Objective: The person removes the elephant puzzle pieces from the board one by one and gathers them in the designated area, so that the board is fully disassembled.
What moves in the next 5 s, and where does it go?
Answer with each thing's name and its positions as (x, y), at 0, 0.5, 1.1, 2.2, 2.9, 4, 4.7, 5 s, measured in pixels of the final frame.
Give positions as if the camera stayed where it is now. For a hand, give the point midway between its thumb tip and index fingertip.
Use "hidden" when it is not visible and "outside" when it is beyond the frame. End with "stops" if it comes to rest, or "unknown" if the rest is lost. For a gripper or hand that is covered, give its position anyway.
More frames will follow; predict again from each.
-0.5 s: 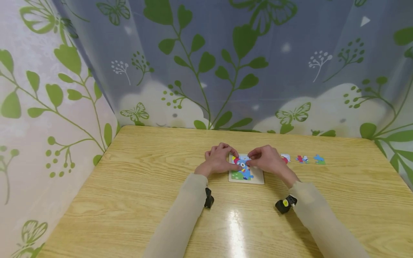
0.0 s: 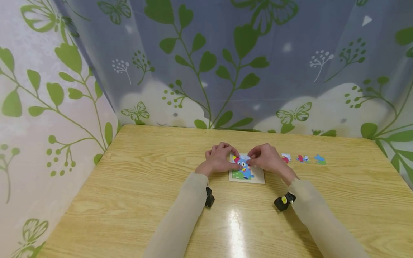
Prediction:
pale blue puzzle piece with red tabs: (245, 157) (245, 157) (245, 157) (247, 158) (257, 164) (279, 170) (288, 172) (288, 172)
right hand: (246, 158) (246, 157) (247, 156) (251, 156) (261, 159) (280, 165) (288, 167) (288, 166)

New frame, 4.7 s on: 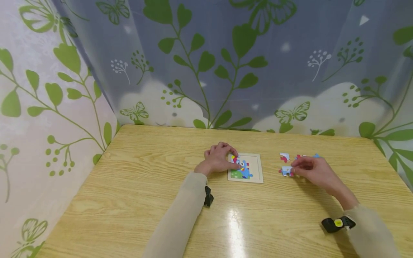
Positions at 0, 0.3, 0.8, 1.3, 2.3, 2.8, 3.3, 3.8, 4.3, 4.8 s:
right hand: (287, 166) (286, 166) (286, 165) (277, 164) (255, 163) (247, 163) (246, 164) stops

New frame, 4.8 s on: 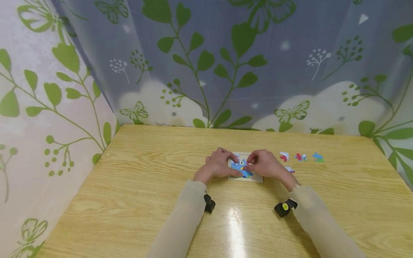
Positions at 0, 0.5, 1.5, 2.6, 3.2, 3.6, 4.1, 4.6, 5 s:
blue puzzle piece with elephant eye: (243, 164) (243, 164) (243, 164) (243, 163) (244, 163) (244, 163) (244, 163) (246, 163) (252, 163)
right hand: (244, 164) (244, 164) (242, 163) (242, 162) (242, 162) (242, 161) (244, 159) (247, 158) (252, 158)

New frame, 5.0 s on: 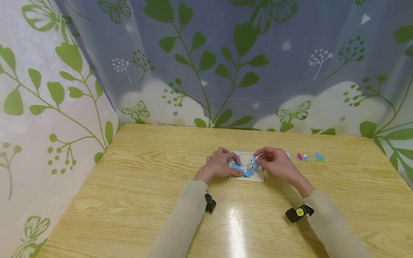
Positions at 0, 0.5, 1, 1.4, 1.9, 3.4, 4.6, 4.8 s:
blue puzzle piece with elephant eye: (253, 163) (267, 165) (282, 167) (290, 169) (300, 171) (306, 171) hidden hidden
right hand: (253, 158) (266, 160) (280, 160) (288, 163) (298, 164) (303, 163) (285, 164) (280, 163)

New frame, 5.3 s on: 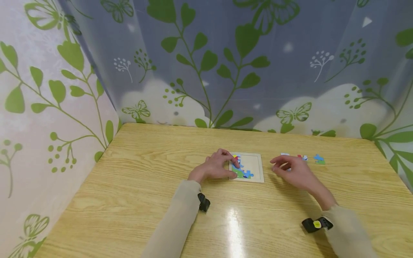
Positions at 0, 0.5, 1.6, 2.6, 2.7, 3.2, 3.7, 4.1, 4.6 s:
right hand: (269, 164) (259, 166) (247, 171) (247, 172) (246, 172) (248, 171) (249, 171) (250, 169) (255, 169)

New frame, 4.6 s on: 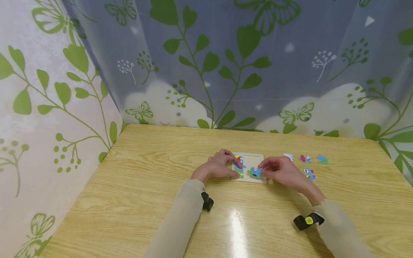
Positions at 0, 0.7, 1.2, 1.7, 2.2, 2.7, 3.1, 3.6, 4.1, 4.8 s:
blue and green elephant legs puzzle piece: (255, 173) (272, 173) (288, 174) (301, 175) (314, 175) (325, 175) stops
left hand: (238, 171) (238, 171) (236, 169) (235, 166) (235, 166) (235, 166) (235, 166) (235, 166) (235, 163) (233, 158)
right hand: (257, 169) (275, 170) (289, 171) (301, 171) (315, 171) (321, 170) (323, 171) (324, 170) (324, 168) (306, 162)

